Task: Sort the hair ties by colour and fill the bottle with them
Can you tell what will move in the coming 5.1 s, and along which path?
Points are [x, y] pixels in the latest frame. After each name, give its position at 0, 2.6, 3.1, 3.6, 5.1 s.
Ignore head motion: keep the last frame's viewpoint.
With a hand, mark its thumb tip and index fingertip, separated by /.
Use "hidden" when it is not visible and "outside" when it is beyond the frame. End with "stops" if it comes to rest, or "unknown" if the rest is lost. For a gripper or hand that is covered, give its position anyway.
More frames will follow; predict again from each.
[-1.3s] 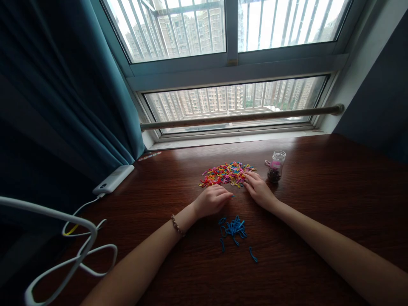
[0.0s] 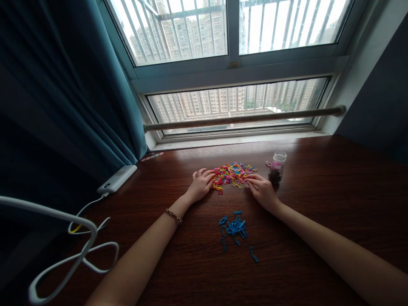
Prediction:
left hand: [214, 181]/[217, 175] [209, 178]/[210, 175] [230, 205]/[234, 206] [220, 182]/[223, 180] [214, 174]/[216, 171]

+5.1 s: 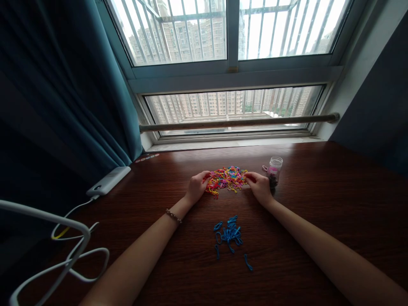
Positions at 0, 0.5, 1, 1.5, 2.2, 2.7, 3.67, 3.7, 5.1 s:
left hand: [210, 178]/[212, 175] [209, 176]/[211, 174] [210, 177]/[212, 176] [209, 176]/[211, 175] [227, 196]/[229, 198] [217, 184]/[217, 184] [219, 188]/[220, 185] stops
right hand: [246, 178]/[243, 176] [244, 179]/[243, 178] [248, 177]/[243, 174] [228, 199]/[225, 200] [245, 181]/[240, 181] [245, 181]/[239, 179] [245, 180]/[243, 177] stops

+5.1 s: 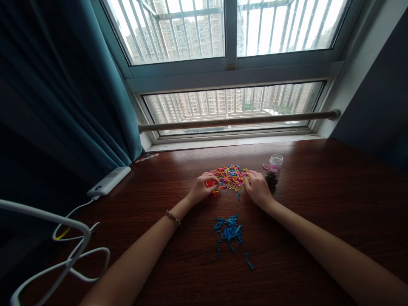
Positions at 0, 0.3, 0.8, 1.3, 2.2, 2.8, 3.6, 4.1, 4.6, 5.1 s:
left hand: [219, 186]/[220, 186] [229, 206]/[228, 206] [217, 187]/[223, 188] [216, 184]/[218, 184] [225, 190]/[227, 191] [219, 185]/[223, 181] [216, 182]/[217, 181] [231, 200]/[232, 201] [215, 180]/[219, 176] [214, 179]/[218, 176]
right hand: [244, 178]/[242, 177] [246, 179]/[249, 181] [247, 180]/[247, 182] [242, 178]/[238, 187] [234, 185]/[231, 177] [245, 175]/[239, 177] [241, 177]/[235, 178] [240, 177]/[235, 175] [234, 192]/[232, 203] [238, 179]/[232, 175]

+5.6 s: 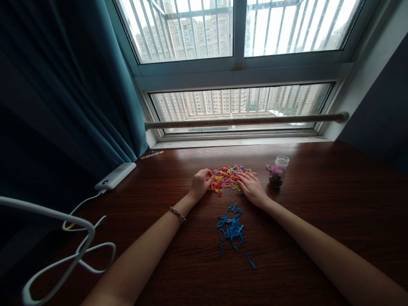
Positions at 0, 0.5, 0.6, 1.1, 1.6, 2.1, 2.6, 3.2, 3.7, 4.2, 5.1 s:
left hand: [212, 177]/[213, 176] [211, 175]/[214, 173] [211, 175]/[214, 173] [212, 176]/[215, 175] [230, 190]/[233, 189] [225, 184]/[226, 181] [226, 185]/[229, 184] [223, 183]/[227, 181] [218, 181]/[220, 180] [221, 182]/[226, 180] [236, 200]/[237, 199]
right hand: [239, 182]/[235, 176] [249, 173]/[241, 174] [251, 172]/[243, 174] [245, 178]/[240, 194] [242, 178]/[237, 175] [242, 179]/[239, 177] [239, 181]/[236, 178] [244, 177]/[239, 174] [246, 177]/[240, 176] [247, 178]/[243, 179] [240, 178]/[236, 170]

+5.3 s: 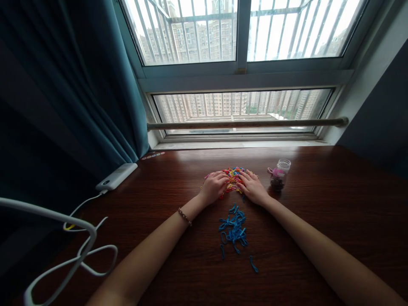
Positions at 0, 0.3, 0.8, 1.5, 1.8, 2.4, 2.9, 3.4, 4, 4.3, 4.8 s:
left hand: [230, 183]/[232, 182] [228, 178]/[231, 175] [230, 181]/[233, 178] [221, 176]/[222, 176] [222, 175]/[223, 175] [221, 173]/[222, 170] [233, 193]/[234, 192] [225, 177]/[228, 177] stops
right hand: [238, 184]/[237, 175] [240, 181]/[238, 173] [247, 179]/[243, 180] [248, 180]/[243, 179] [243, 183]/[241, 182] [236, 195]/[240, 204] [245, 178]/[241, 179] [240, 177]/[233, 176] [245, 174]/[239, 173] stops

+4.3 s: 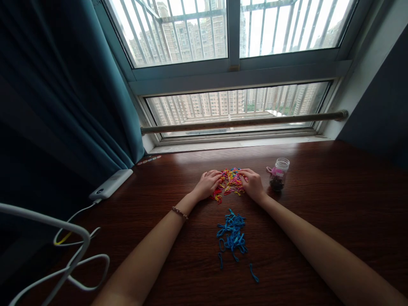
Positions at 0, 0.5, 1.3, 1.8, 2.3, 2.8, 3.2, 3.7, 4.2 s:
left hand: [221, 181]/[225, 176] [221, 180]/[225, 176] [214, 176]/[215, 175] [238, 206]/[236, 211] [223, 181]/[225, 183] [222, 180]/[225, 176] [222, 175]/[228, 170] [233, 172]/[237, 172] [228, 171]/[231, 170]
right hand: [242, 176]/[236, 174] [242, 176]/[237, 175] [232, 196]/[230, 198] [239, 180]/[232, 178] [237, 179]/[231, 177] [233, 185]/[231, 189] [241, 172]/[238, 176] stops

